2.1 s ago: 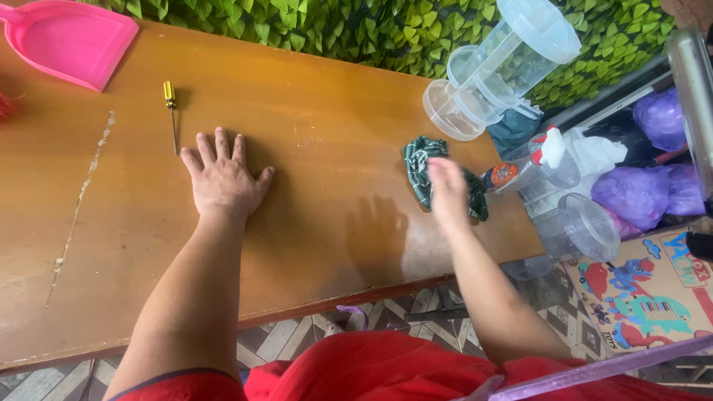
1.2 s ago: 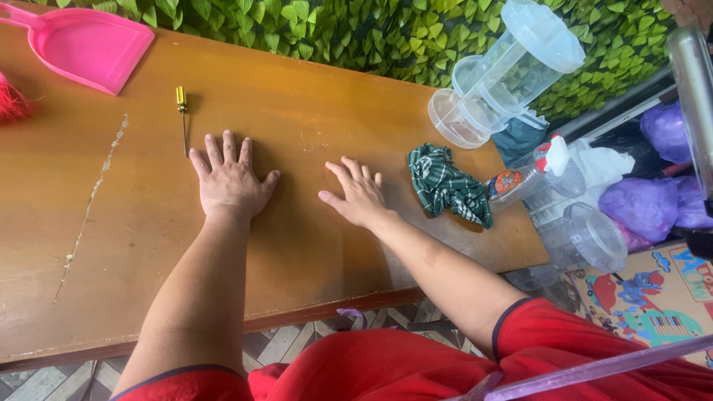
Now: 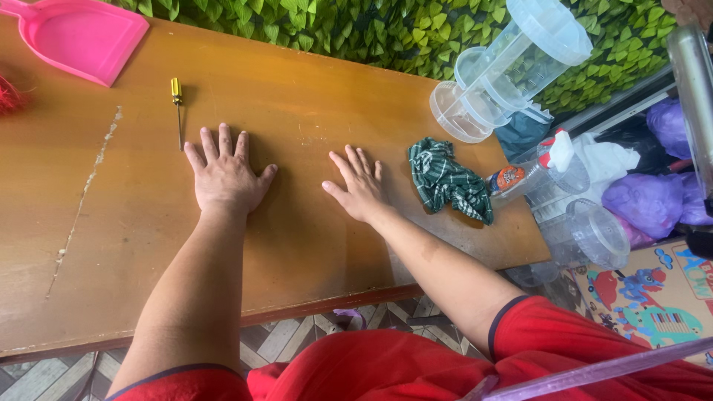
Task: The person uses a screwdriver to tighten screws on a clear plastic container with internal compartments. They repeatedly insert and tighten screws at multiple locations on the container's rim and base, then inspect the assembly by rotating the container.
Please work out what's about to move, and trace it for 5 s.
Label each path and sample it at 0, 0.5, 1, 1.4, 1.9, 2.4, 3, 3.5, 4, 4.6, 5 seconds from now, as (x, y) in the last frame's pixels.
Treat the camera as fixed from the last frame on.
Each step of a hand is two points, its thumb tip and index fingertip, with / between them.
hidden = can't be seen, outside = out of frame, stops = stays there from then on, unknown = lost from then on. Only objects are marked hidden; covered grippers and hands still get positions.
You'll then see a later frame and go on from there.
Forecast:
yellow-handled screwdriver: (178, 106) (178, 106) (178, 106) (178, 106) (178, 106) (201, 109) (205, 97) (187, 91) (251, 132) (247, 121) (232, 116)
left hand: (271, 169)/(241, 131) (271, 168)/(241, 131) (270, 169)/(240, 132) (270, 169)/(240, 131) (272, 170)/(241, 132) (237, 155)/(223, 127) (215, 132)/(192, 93) (191, 126)/(190, 102) (250, 143)/(253, 119) (129, 110)/(139, 108) (125, 106)/(108, 80)
right hand: (325, 184)/(333, 153) (325, 185)/(333, 153) (324, 185)/(332, 154) (324, 185)/(332, 153) (325, 186)/(334, 155) (318, 159)/(324, 135) (313, 152)/(313, 143) (315, 146)/(314, 136) (265, 146)/(263, 130) (264, 137)/(264, 128) (248, 127)/(251, 123)

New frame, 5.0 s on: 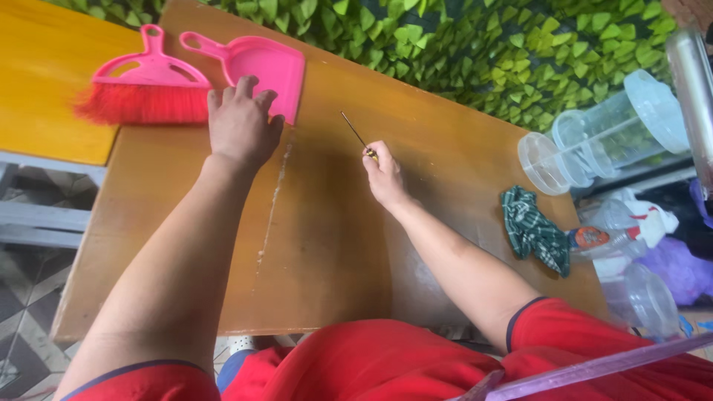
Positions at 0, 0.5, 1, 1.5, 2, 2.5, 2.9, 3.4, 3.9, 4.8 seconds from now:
yellow-handled screwdriver: (364, 146) (306, 113) (298, 116) (371, 126) (469, 160) (525, 195) (550, 226) (612, 262) (584, 253) (338, 208)
green plaid cloth: (534, 231) (534, 231) (534, 231) (534, 231) (534, 231) (534, 231) (534, 231) (534, 231) (559, 236) (190, 251)
pink hand brush with red bristles: (150, 80) (177, 76) (173, 82) (181, 93) stops
left hand: (278, 122)/(270, 97) (232, 151)/(208, 117) (242, 148)/(211, 103) (295, 141)/(270, 84) (379, 152)/(367, 93) (441, 174)/(436, 127) (469, 204)/(460, 200) (538, 248)/(540, 220) (549, 252)/(532, 216) (273, 201)/(223, 157)
right hand: (365, 156)/(367, 152) (296, 118)/(295, 97) (293, 122)/(288, 101) (368, 140)/(367, 125) (446, 168)/(452, 153) (496, 200)/(504, 182) (525, 243)/(528, 223) (575, 272)/(583, 259) (542, 247)/(552, 229) (318, 213)/(312, 197)

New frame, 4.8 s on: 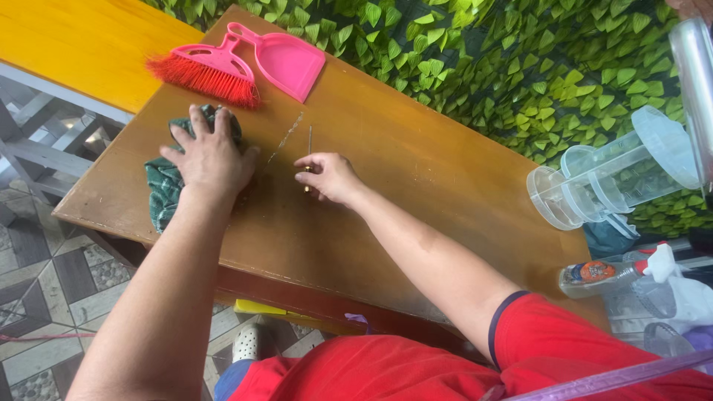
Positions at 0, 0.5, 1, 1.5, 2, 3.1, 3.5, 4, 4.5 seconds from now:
yellow-handled screwdriver: (309, 165) (285, 157) (285, 157) (285, 157) (285, 157) (285, 157) (285, 157) (285, 157) hidden
green plaid cloth: (178, 173) (208, 174) stops
clear plastic tiered organizer: (613, 176) (613, 176) (613, 176) (580, 202) (584, 201) (575, 196) (557, 194) stops
left hand: (257, 152)/(223, 107) (371, 159)/(363, 126) (559, 203)/(558, 178) (580, 172)/(574, 169) (583, 157)/(577, 159) (550, 203)/(554, 192) (449, 185)/(447, 174) (318, 166)/(316, 156) (318, 136)/(322, 127)
right hand: (299, 177)/(298, 165) (407, 212)/(405, 197) (633, 325)/(647, 327) (609, 294)/(638, 286) (616, 313)/(659, 310) (529, 245)/(538, 239) (478, 225)/(479, 225) (342, 186)/(341, 167) (300, 177)/(301, 174)

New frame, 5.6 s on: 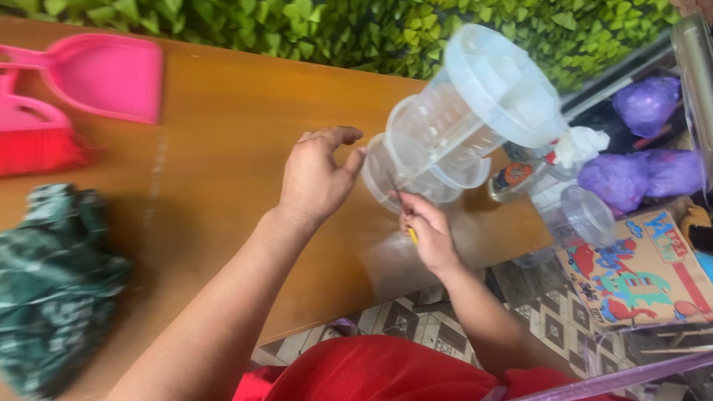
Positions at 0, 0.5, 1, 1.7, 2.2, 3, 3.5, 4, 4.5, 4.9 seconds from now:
yellow-handled screwdriver: (404, 214) (558, 170) (578, 109) (515, 85) (480, 92) (436, 60) (421, 60) (409, 54) (423, 53) (422, 53)
clear plastic tiered organizer: (459, 123) (418, 113) (405, 110) (397, 92) (426, 117) (426, 136) (424, 131) stops
left hand: (361, 150)/(355, 135) (436, 116)/(428, 92) (395, 59)/(405, 58) (461, 144)/(442, 99) (398, 99)/(413, 84) (393, 53)/(394, 36) (395, 47)/(394, 35) (396, 43)/(397, 33) stops
right hand: (405, 218)/(391, 195) (563, 169)/(551, 152) (591, 116)/(583, 108) (498, 86)/(501, 78) (502, 94)/(490, 84) (474, 46)/(458, 55) (463, 52)/(443, 55) (455, 44)/(433, 48) (447, 49)/(425, 44) (474, 39)/(407, 49)

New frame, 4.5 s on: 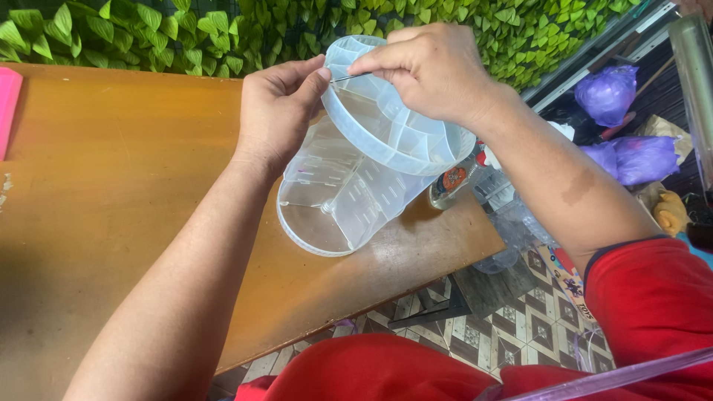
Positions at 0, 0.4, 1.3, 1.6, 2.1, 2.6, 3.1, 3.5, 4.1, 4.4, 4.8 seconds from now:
yellow-handled screwdriver: (351, 77) (351, 77) (350, 79) (336, 70) (356, 71) (291, 114) (230, 156) (181, 182) (173, 190) (181, 194) (189, 196)
clear plastic tiered organizer: (368, 150) (367, 150) (361, 148) (357, 144) (364, 145) (380, 168) stops
tiny clear ring fastener: hidden hidden hidden hidden hidden hidden (174, 187) (114, 203) hidden hidden hidden
left hand: (326, 73)/(324, 61) (324, 69)/(324, 56) (317, 61)/(316, 51) (312, 55)/(307, 46) (314, 57)/(311, 47) (318, 117)/(315, 102) (187, 180)/(190, 179) (129, 198)/(135, 195) (97, 192)/(100, 183) (27, 149)/(46, 141) (23, 158)/(24, 160)
right hand: (372, 72)/(349, 70) (397, 60)/(332, 76) (391, 67)/(346, 76) (346, 76)/(337, 68) (356, 82)/(344, 70) (394, 113)/(403, 107) (199, 180)/(207, 179) (149, 199)/(155, 199) (140, 200)/(137, 196) (156, 212)/(154, 202) (161, 210)/(158, 202)

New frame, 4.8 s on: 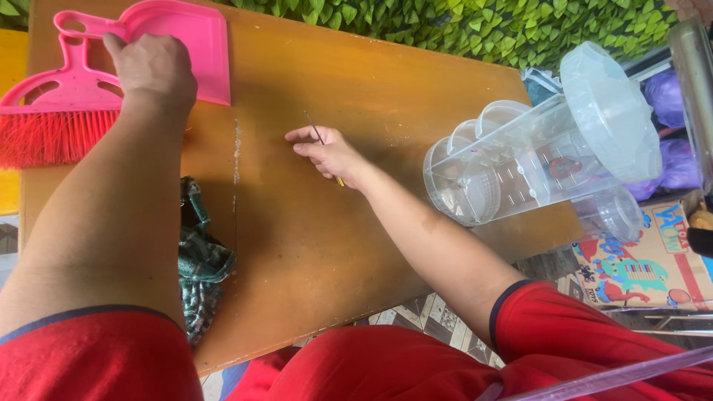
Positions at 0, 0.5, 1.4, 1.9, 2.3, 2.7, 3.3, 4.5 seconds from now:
yellow-handled screwdriver: (321, 139) (419, 167) (649, 163) (670, 156) (606, 132) (621, 77) (667, 116) (527, 205)
clear plastic tiered organizer: (540, 147) (540, 147) (535, 132) (538, 117) (555, 124) (534, 123) (534, 122) (520, 125)
left hand: (169, 76)/(168, 78) (325, 71)/(328, 60) (574, 199)/(561, 133) (544, 174)/(552, 123) (506, 128)/(531, 111) (513, 108)/(522, 92) (491, 122)/(488, 115) (508, 167)/(495, 157)
right hand: (296, 149)/(290, 140) (420, 147)/(411, 142) (652, 146)/(660, 130) (628, 143)/(641, 140) (584, 135)/(607, 119) (646, 83)/(632, 74) (662, 131)/(664, 113) (533, 177)/(532, 174)

